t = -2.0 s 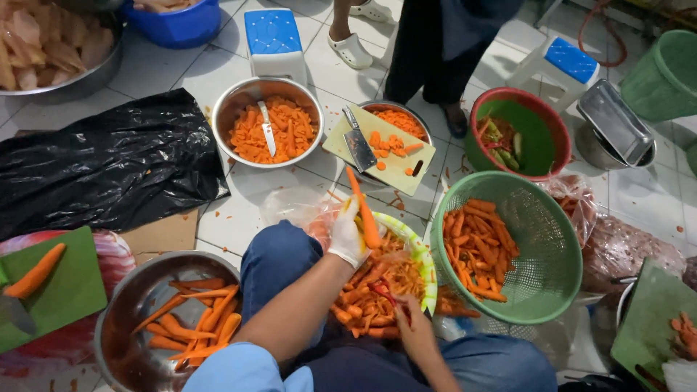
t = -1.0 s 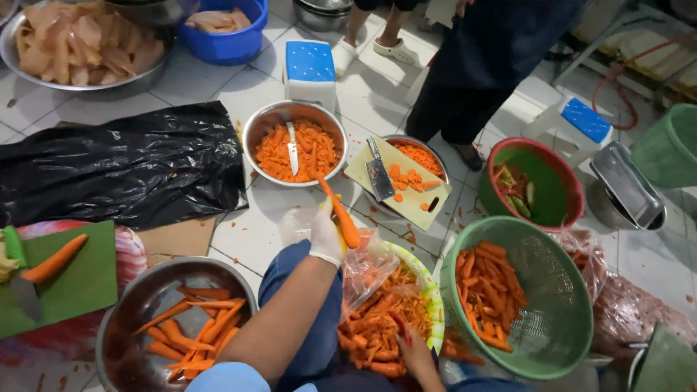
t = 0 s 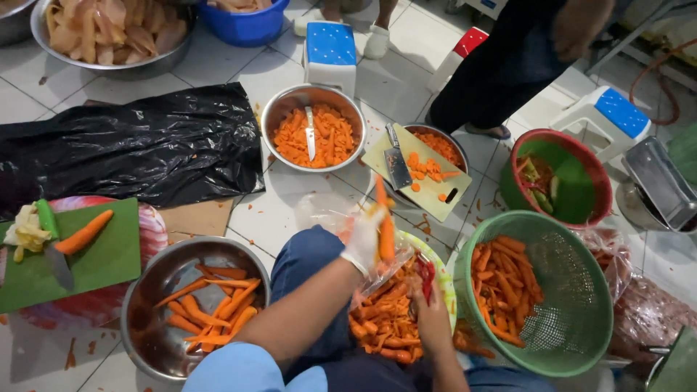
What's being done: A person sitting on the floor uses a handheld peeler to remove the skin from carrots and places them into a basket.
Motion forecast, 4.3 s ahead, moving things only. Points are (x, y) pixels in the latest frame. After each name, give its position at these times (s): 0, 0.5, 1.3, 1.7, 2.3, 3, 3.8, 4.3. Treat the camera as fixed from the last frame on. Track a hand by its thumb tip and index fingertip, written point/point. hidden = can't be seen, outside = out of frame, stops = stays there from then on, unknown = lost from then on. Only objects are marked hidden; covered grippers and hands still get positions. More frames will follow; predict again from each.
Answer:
long slender carrot: (386, 222) (415, 237) (428, 221) (430, 226) (420, 223) (423, 227) (425, 231) (428, 238)
red handheld peeler: (426, 279) (442, 283) (449, 277) (459, 291) (443, 315) (447, 325) (439, 293) (457, 284)
left hand: (382, 206)/(392, 205) (413, 222)/(420, 237) (425, 211)/(440, 214) (428, 210)/(439, 218) (416, 207)/(425, 209) (421, 209)/(438, 215) (423, 217)/(442, 216) (422, 218)/(436, 221)
right hand: (416, 283)/(419, 271) (437, 299)/(444, 276) (447, 293)/(452, 280) (461, 304)/(466, 295) (441, 326)/(447, 314) (446, 337)/(451, 325) (437, 312)/(442, 304) (455, 300)/(462, 288)

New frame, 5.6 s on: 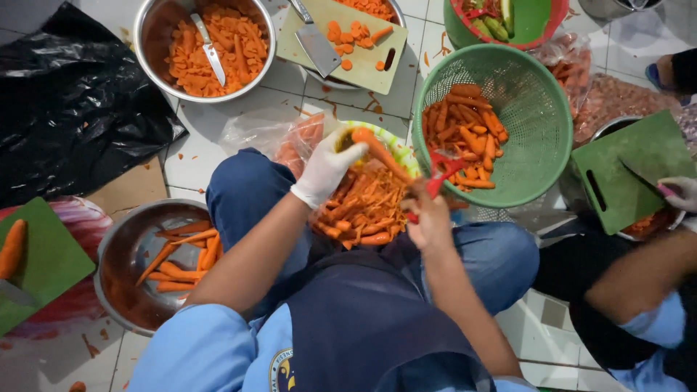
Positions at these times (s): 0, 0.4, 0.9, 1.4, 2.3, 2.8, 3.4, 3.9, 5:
long slender carrot: (383, 154) (348, 136) (316, 125) (330, 126) (316, 130) (331, 132) (311, 134) (312, 135) (318, 134)
red handheld peeler: (435, 181) (394, 152) (372, 222) (357, 165) (350, 177) (370, 153) (388, 209) (350, 177) (382, 185)
left hand: (367, 147)/(363, 126) (332, 90)/(353, 88) (284, 84)/(312, 75) (305, 95)/(331, 86) (296, 94)/(318, 87) (306, 96)/(334, 84) (292, 91)/(320, 98) (294, 95)/(316, 91) (298, 95)/(321, 93)
right hand: (413, 181)/(418, 183) (405, 173)/(402, 156) (377, 232)/(374, 220) (358, 178)/(363, 164) (349, 188)/(353, 168) (368, 172)/(377, 156) (395, 219)/(395, 207) (353, 191)/(356, 176) (393, 199)/(396, 186)

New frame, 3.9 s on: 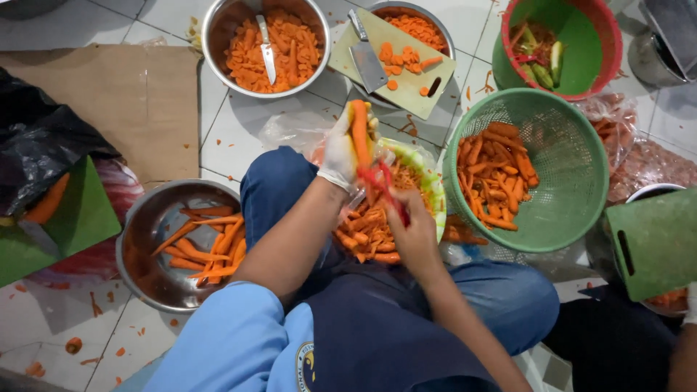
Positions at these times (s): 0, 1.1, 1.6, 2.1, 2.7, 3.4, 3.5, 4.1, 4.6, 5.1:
long slender carrot: (362, 144) (370, 144) (367, 145) (382, 150) (379, 148) (518, 180) stops
thick tapered carrot: hidden hidden hidden hidden hidden hidden hidden (409, 193) (403, 164) (400, 157)
red handheld peeler: (387, 191) (416, 205) (396, 230) (395, 176) (402, 227) (500, 225) (493, 231) (446, 211) (418, 184) (436, 192)
left hand: (348, 105)/(368, 104) (353, 105)/(375, 107) (344, 102)/(367, 103) (363, 110)/(388, 113) (364, 109)/(384, 109) (381, 228)/(377, 212) (374, 233)/(377, 213) (413, 181)/(399, 168) (406, 143)/(423, 139) (401, 139)/(404, 139)
right hand: (387, 205)/(392, 191) (424, 220)/(429, 208) (396, 244)/(402, 231) (395, 191)/(403, 178) (410, 235)/(411, 238) (489, 212)/(488, 208) (482, 217)/(480, 219) (448, 223)/(454, 218) (418, 197)/(422, 185) (440, 205)/(444, 196)

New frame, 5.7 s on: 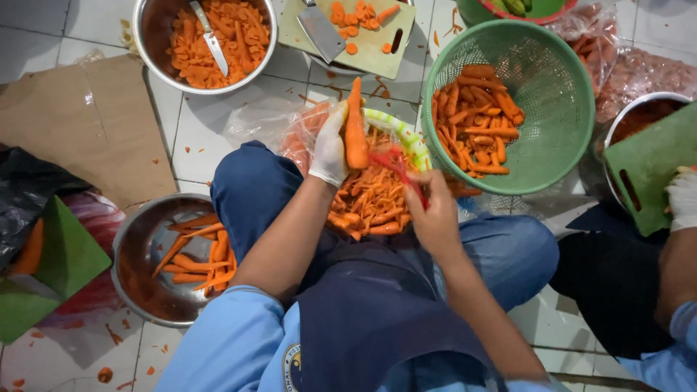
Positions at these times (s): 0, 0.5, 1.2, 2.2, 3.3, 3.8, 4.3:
thick tapered carrot: (356, 128) (345, 119) (362, 134) (334, 123) (345, 130) (343, 125) (331, 117)
red handheld peeler: (401, 174) (397, 197) (382, 149) (392, 184) (368, 150) (386, 149) (384, 183)
left hand: (348, 107)/(358, 104) (328, 93)/(348, 84) (353, 106)/(363, 104) (311, 95)/(337, 83) (334, 99)/(349, 89) (334, 96)/(353, 89) (312, 90)/(329, 80)
right hand: (405, 187)/(411, 177) (403, 213)/(403, 206) (389, 167)/(388, 153) (398, 200)/(400, 187) (371, 168)/(374, 153) (389, 168)/(395, 156) (389, 202)/(392, 191)

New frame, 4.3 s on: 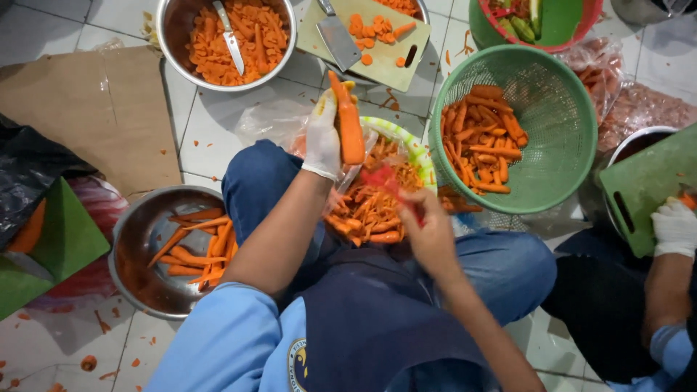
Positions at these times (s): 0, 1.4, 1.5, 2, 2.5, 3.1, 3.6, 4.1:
thick tapered carrot: (348, 122) (351, 138) (338, 134) (348, 137) (348, 133) (341, 131) (363, 146) (343, 132)
red handheld peeler: (394, 189) (382, 169) (375, 196) (367, 149) (394, 173) (394, 194) (397, 157) (388, 197)
left hand: (333, 94)/(349, 86) (348, 108)/(355, 110) (326, 106)/(336, 104) (344, 104)/(346, 106) (337, 101)/(349, 102) (321, 101)/(345, 96) (362, 116)/(375, 111) (335, 103)/(343, 96)
right hand: (397, 209)/(401, 198) (377, 186)/(384, 172) (377, 211)/(379, 200) (371, 169)/(374, 155) (395, 193)/(399, 180) (400, 212)/(404, 200) (403, 171)/(407, 155) (390, 211)/(394, 199)

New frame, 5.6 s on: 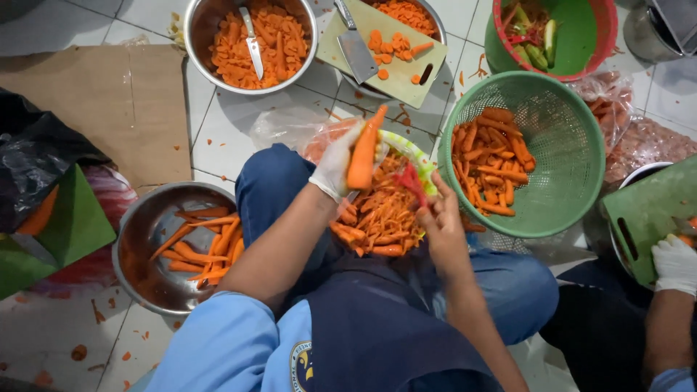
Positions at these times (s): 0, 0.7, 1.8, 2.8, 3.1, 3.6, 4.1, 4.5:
thick tapered carrot: (365, 150) (412, 165) (383, 146) (374, 136) (349, 130) (378, 142) (361, 137) (376, 144)
red handheld peeler: (414, 186) (457, 190) (404, 161) (396, 154) (384, 215) (406, 154) (398, 213) (393, 165)
left hand: (363, 122)/(379, 127) (404, 166)/(402, 142) (374, 116)/(382, 110) (359, 103)/(365, 103) (328, 108)/(349, 112) (359, 105)/(386, 101) (338, 101)/(362, 95) (363, 117)/(377, 111)
right hand: (421, 207)/(434, 177) (443, 182)/(438, 188) (404, 177)/(411, 157) (397, 175)/(399, 155) (387, 231)/(389, 223) (407, 175)/(414, 163) (405, 229)/(407, 217) (396, 183)/(394, 176)

